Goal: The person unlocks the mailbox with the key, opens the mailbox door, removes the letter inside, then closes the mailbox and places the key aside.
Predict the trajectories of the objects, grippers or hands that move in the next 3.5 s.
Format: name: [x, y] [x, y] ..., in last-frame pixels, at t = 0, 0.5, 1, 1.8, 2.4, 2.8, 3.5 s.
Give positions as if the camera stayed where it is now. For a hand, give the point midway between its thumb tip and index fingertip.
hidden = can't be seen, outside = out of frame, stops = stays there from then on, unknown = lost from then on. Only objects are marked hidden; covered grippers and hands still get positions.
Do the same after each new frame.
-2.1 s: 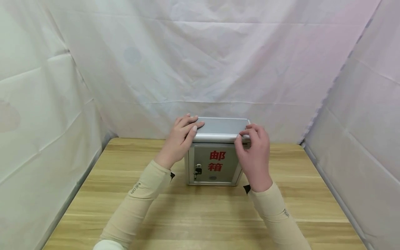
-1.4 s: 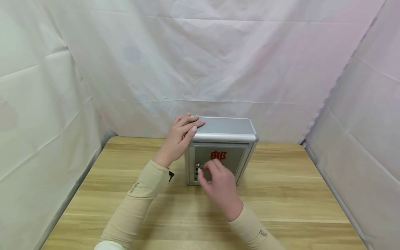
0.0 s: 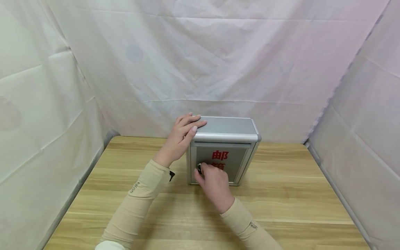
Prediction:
black-headed keys: [199, 169] [201, 169] [203, 170] [206, 177] [202, 181] [202, 181] [216, 204]
right hand: [201, 175] [201, 176] [201, 174] [204, 179] [202, 156] [200, 154] [212, 179]

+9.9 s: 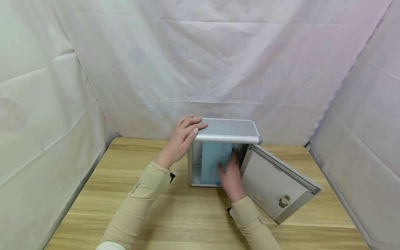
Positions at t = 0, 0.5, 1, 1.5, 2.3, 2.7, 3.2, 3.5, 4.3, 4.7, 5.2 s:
light blue envelope: [216, 162] [214, 163] [219, 161] [228, 166] [221, 204] [223, 213] [224, 216] [223, 216] [219, 210] [218, 206] [217, 205]
right hand: [227, 157] [224, 160] [228, 162] [238, 172] [227, 209] [221, 219] [215, 227] [215, 230] [216, 219] [215, 214] [214, 213]

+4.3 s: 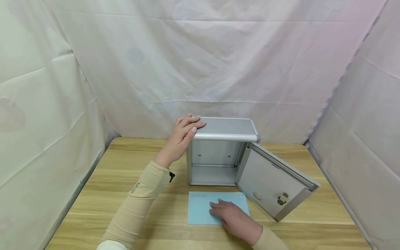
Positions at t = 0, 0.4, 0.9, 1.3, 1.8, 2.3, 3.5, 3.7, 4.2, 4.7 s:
black-headed keys: hidden hidden hidden hidden hidden hidden hidden hidden [232, 213] [215, 202]
right hand: [215, 217] [214, 213] [214, 212] [211, 210] [216, 192] [236, 176] [275, 183] [263, 189] [230, 191] [204, 176]

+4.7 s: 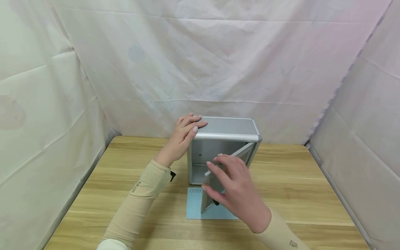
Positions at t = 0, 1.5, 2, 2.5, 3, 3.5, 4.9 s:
black-headed keys: [216, 202] [201, 170] stops
right hand: [205, 176] [196, 148] [198, 149] [213, 161] [203, 173] [200, 172] [198, 173]

